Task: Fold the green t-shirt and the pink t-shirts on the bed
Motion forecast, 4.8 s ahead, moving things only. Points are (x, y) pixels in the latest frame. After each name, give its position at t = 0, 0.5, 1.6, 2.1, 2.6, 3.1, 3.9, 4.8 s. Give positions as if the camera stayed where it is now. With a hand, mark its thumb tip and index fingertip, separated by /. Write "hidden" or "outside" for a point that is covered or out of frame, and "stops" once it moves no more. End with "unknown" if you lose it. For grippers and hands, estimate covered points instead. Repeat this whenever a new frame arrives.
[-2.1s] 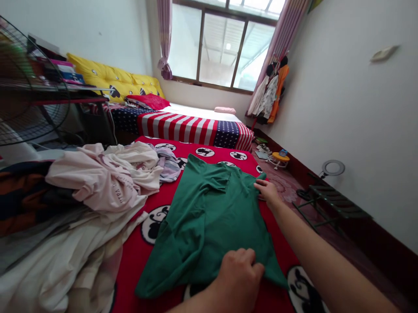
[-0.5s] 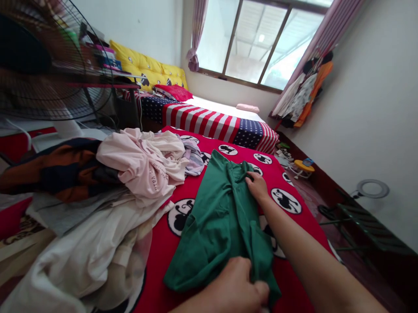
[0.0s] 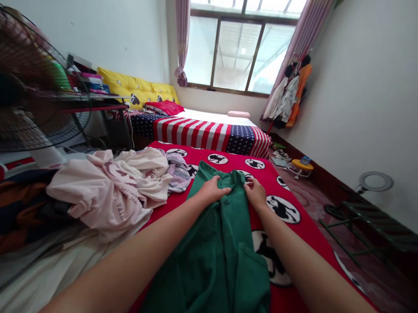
green t-shirt: (217, 239) (220, 243) (210, 244) (209, 247) (218, 190) (218, 198) (217, 228) (216, 242)
left hand: (230, 189)/(220, 176) (214, 183)/(216, 179) (165, 254)/(192, 244) (179, 258)/(192, 261) unknown
right hand: (245, 184)/(246, 179) (242, 183)/(244, 182) (249, 276)/(229, 257) (250, 277)/(233, 275) (238, 195)/(241, 200) (241, 211)/(247, 202) (254, 258)/(254, 235) (271, 263)/(258, 255)

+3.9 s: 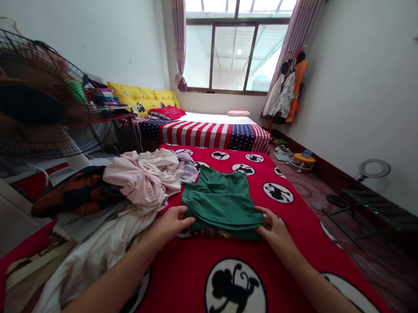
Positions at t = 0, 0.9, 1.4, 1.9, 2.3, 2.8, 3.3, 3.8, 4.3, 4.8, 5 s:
green t-shirt: (223, 205) (223, 212) (224, 235) (225, 245) (225, 253) (221, 261) (223, 258) (235, 204) (227, 203) (225, 207) (226, 208)
left hand: (196, 224)/(193, 223) (190, 217)/(192, 214) (170, 288)/(192, 290) outside/(186, 286) outside/(181, 312) (168, 300)/(190, 299) outside (212, 179)/(214, 185) (212, 200)/(211, 188) (207, 216)/(212, 209) (207, 217)/(212, 210)
right hand: (252, 225)/(253, 211) (263, 223)/(254, 218) (273, 289)/(263, 293) unknown

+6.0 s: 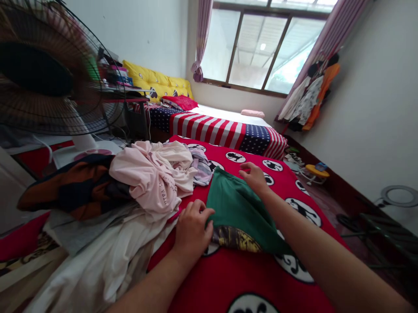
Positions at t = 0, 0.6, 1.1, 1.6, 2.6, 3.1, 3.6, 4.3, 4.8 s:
green t-shirt: (240, 211) (242, 208) (243, 213) (242, 215) (243, 220) (243, 220) (246, 217) stops
left hand: (212, 221)/(217, 215) (234, 244)/(242, 245) (228, 233)/(230, 229) (209, 221)/(211, 213) (229, 241)/(224, 213) (228, 240)/(224, 213) (226, 236)/(224, 214) stops
right hand: (240, 172)/(240, 169) (267, 182)/(268, 186) (267, 190)/(270, 189) (279, 256)/(274, 240) (218, 191)/(218, 178) (235, 207)/(234, 187) (270, 201)/(275, 191) (275, 186)/(279, 190) (264, 191)/(270, 184)

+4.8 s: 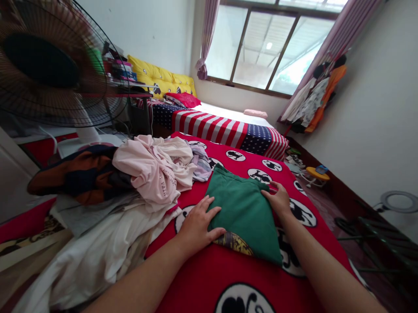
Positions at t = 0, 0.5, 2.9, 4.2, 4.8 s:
green t-shirt: (242, 211) (243, 213) hidden (275, 171) (276, 173)
left hand: (224, 230)/(221, 209) (215, 209)/(217, 203) (237, 188)/(241, 185) (231, 179)/(228, 170) (231, 179)/(229, 170)
right hand: (261, 188)/(268, 182) (225, 259)/(220, 228) unknown

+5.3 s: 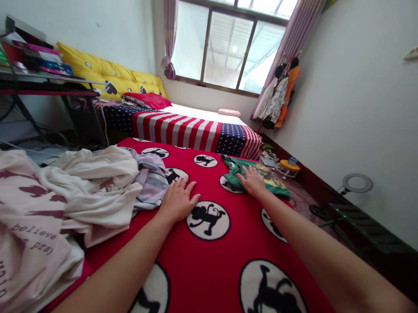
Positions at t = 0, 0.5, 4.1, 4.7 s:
pink t-shirt with lettering: (31, 222) (31, 222) (198, 229) (217, 244)
left hand: (199, 194)/(196, 182) (200, 199)/(195, 186) (19, 248)/(90, 234) (176, 283)/(180, 257)
right hand: (237, 177)/(242, 170) (202, 230)/(210, 207) unknown

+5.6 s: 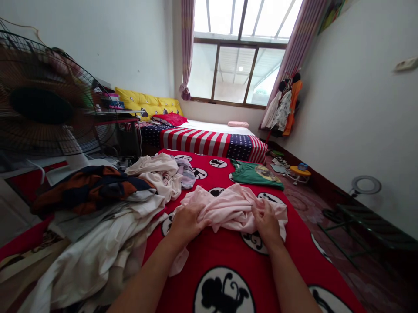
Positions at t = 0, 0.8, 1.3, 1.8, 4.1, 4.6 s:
pink t-shirt with lettering: (229, 210) (240, 217) (264, 258) (237, 194) (205, 240) (208, 242)
left hand: (208, 218)/(207, 210) (202, 207)/(199, 190) (218, 220)/(217, 206) (188, 153)/(187, 153) (196, 268)/(186, 263) (200, 217)/(195, 203)
right hand: (253, 205)/(259, 197) (280, 202)/(268, 206) unknown

